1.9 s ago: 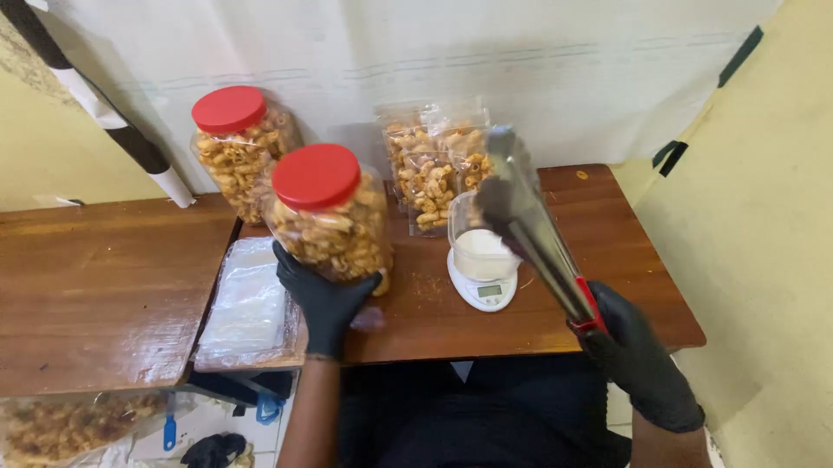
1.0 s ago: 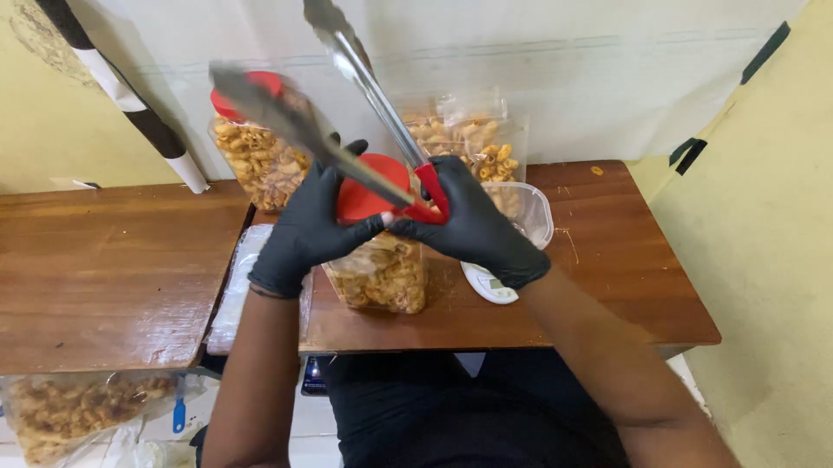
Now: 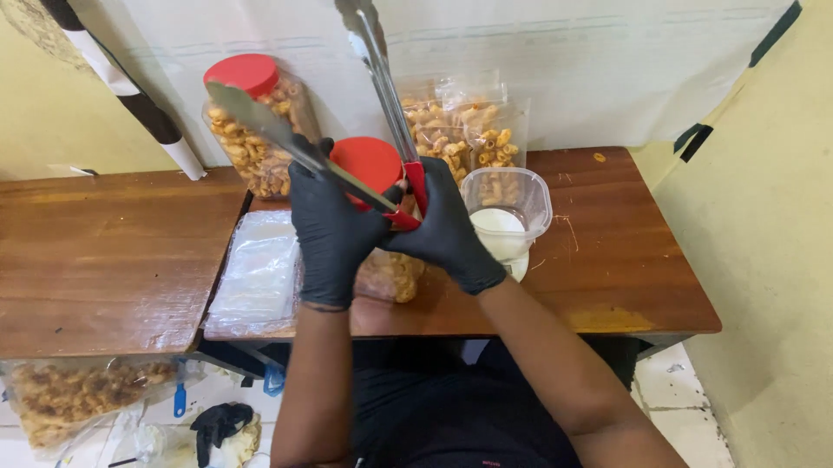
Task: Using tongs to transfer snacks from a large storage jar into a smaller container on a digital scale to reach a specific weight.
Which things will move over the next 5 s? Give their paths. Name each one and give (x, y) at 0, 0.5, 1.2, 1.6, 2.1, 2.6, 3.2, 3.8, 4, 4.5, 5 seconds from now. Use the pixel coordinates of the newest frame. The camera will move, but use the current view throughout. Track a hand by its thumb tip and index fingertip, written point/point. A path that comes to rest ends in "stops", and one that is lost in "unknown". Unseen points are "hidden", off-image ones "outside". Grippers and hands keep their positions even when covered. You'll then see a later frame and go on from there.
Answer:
metal tongs with red handle: (359, 140) (367, 143) (357, 143) (361, 139) (352, 146) (349, 146) (349, 148) (351, 151) (350, 152) (349, 153) (347, 158)
large clear snack jar: (380, 247) (373, 235) (374, 236) (373, 236) (372, 233) (372, 232) (368, 229) (378, 228) (371, 225) stops
red jar lid: (364, 166) (355, 168) (359, 166) (357, 168) (356, 163) (355, 162) (357, 160) (334, 149) (278, 159) (255, 240) (269, 235)
left hand: (403, 189)/(322, 133) (323, 184)/(291, 149) (364, 185)/(328, 150) (374, 202)/(334, 152) (361, 185)/(339, 147) (342, 179)/(318, 143) (278, 178)/(277, 164) (351, 170)/(304, 149) (287, 175)/(237, 161) (281, 252)/(234, 240) (295, 250)/(247, 231)
right hand: (376, 236)/(404, 172) (366, 239)/(399, 180) (360, 238)/(399, 178) (366, 236)/(396, 179) (363, 230)/(401, 180) (359, 232)/(399, 174) (360, 232)/(399, 173) (359, 229)/(402, 174) (358, 237)/(406, 184) (356, 240)/(406, 189) (360, 242)/(410, 190)

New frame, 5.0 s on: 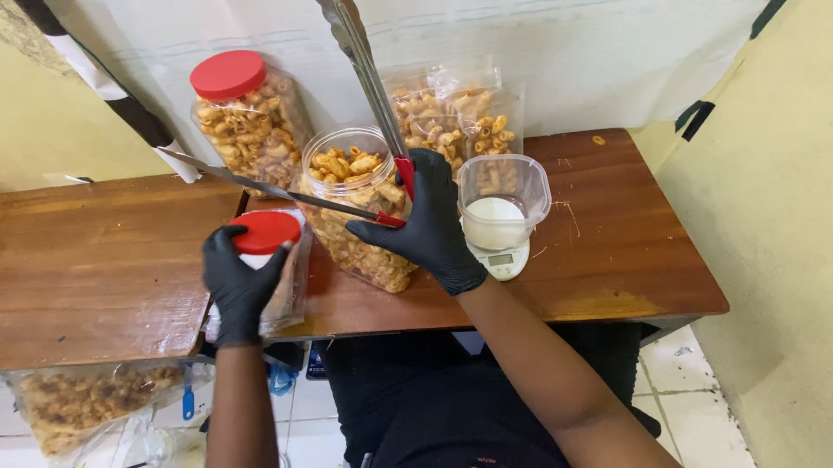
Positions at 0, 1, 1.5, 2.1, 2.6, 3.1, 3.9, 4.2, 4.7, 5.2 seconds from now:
metal tongs with red handle: (336, 148) (341, 148) (339, 165) (431, 301) (664, 225) (641, 188) (615, 196) (621, 211) (623, 180) (551, 190)
red jar lid: (264, 231) (274, 291) (369, 325) (431, 316) (547, 290) (612, 227) (599, 237) (597, 247) (574, 246) (574, 246)
left hand: (291, 246)/(242, 229) (278, 323)/(252, 278) (371, 369)/(351, 314) (434, 362)/(408, 297) (446, 327)/(426, 266) (343, 285)/(320, 264) (401, 268)/(295, 225) (405, 262)/(300, 222) (412, 259)/(302, 225) (407, 274)/(305, 228)
right hand: (354, 234)/(401, 178) (354, 226)/(400, 157) (356, 238)/(411, 160) (448, 378)/(456, 291) (577, 320)/(583, 253) (598, 242)/(640, 237) (580, 260)/(629, 251) (586, 274)/(633, 253) (610, 271)/(656, 219) (599, 272)/(613, 220)

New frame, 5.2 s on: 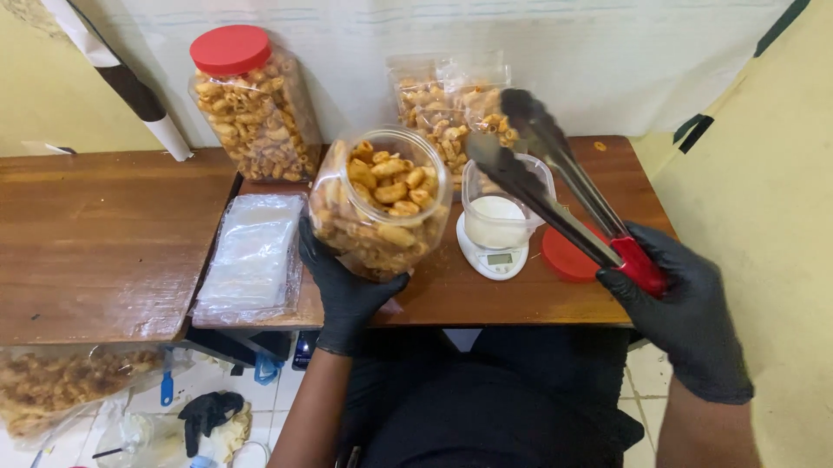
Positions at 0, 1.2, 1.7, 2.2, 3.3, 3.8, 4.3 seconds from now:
metal tongs with red handle: (562, 192) (574, 132) (471, 332) (469, 332) (470, 319) (473, 329) (461, 337)
large clear snack jar: (377, 208) (358, 205) stops
left hand: (408, 269)/(308, 216) (410, 268)/(300, 230) (411, 267)/(298, 227) (412, 268)/(295, 227) (409, 268)/(300, 227) stops
right hand: (605, 277)/(622, 227) (616, 211)/(625, 162) (508, 376)/(512, 312) (515, 368)/(499, 306) (512, 342)/(499, 282) (514, 363)/(509, 292) (508, 379)/(507, 323)

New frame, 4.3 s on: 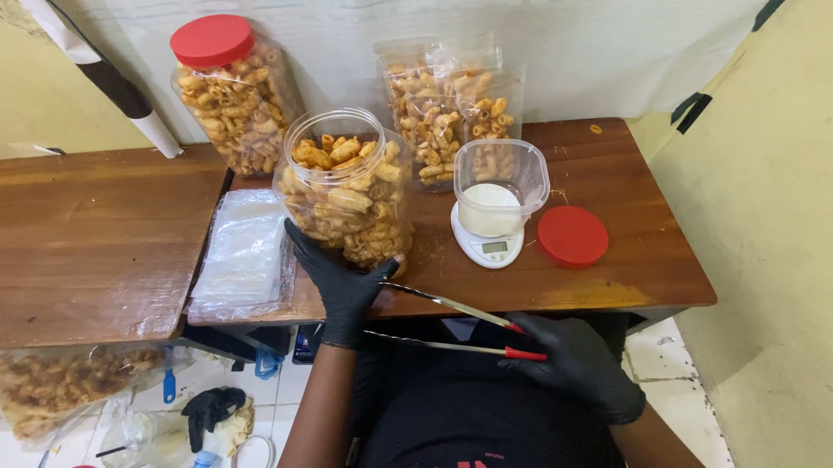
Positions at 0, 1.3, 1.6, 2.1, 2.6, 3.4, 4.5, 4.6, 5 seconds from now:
metal tongs with red handle: (456, 328) (481, 307) (487, 122) (393, 106) (477, 120) (597, 140) (586, 152) (580, 142) (515, 103)
fried macaroni snack piece: hidden hidden hidden hidden hidden (493, 149) (481, 189) stops
right hand: (504, 367)/(501, 312) (518, 347)/(515, 307) (553, 207)/(573, 138) (455, 103)/(456, 66) unknown

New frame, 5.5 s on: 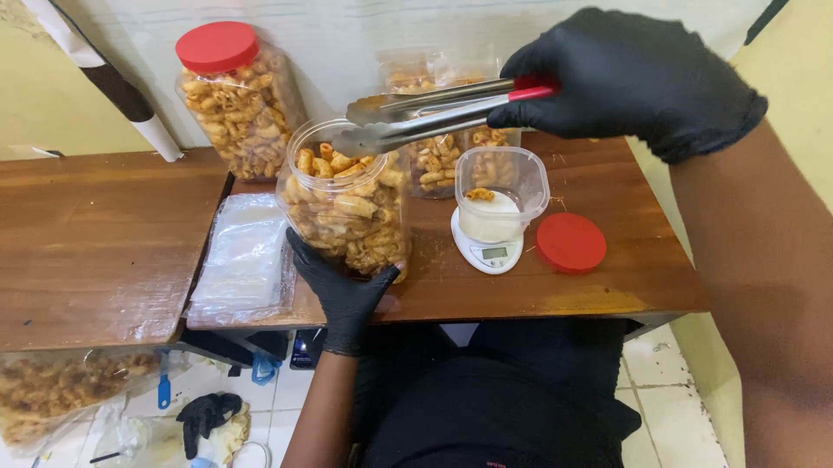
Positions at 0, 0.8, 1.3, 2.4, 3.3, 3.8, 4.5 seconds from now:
metal tongs with red handle: (442, 112) (378, 126) (380, 122) (568, 127) (424, 113) (410, 110) (392, 107)
right hand: (499, 123)/(528, 103) (423, 115)/(441, 90) (424, 118)/(455, 88) (622, 130)/(639, 131) (485, 112)/(518, 92) unknown

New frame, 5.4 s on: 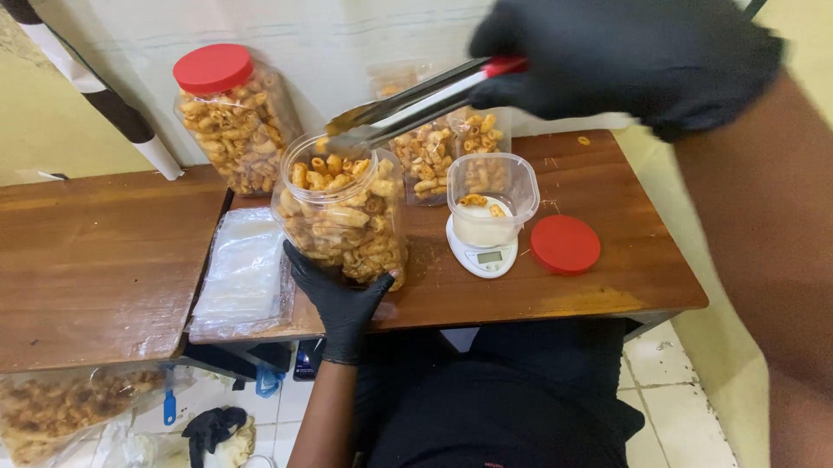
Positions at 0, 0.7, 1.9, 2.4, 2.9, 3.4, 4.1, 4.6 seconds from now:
metal tongs with red handle: (423, 104) (575, 167) (576, 184) (581, 182) (581, 186) (581, 179) (646, 189) (558, 262)
large clear snack jar: (341, 216) (341, 214) (351, 225) (350, 222) (351, 223) (352, 224) (362, 224) (371, 228)
fried macaroni snack piece: (321, 144) (473, 176) (485, 173) (483, 171) (475, 189) (482, 234) stops
left hand: (392, 275)/(290, 246) (355, 265)/(289, 242) (347, 267)/(323, 223) (346, 268)/(323, 224) (345, 269)/(318, 221) (353, 286)/(317, 225) (381, 284)/(294, 223) (389, 282)/(308, 218)
right hand: (486, 98)/(493, 73) (624, 192)/(640, 168) (638, 182)/(650, 218) (627, 191)/(642, 205) (629, 207)/(644, 199) (635, 216)/(648, 180) (663, 260)/(623, 254) (612, 323)/(619, 256)

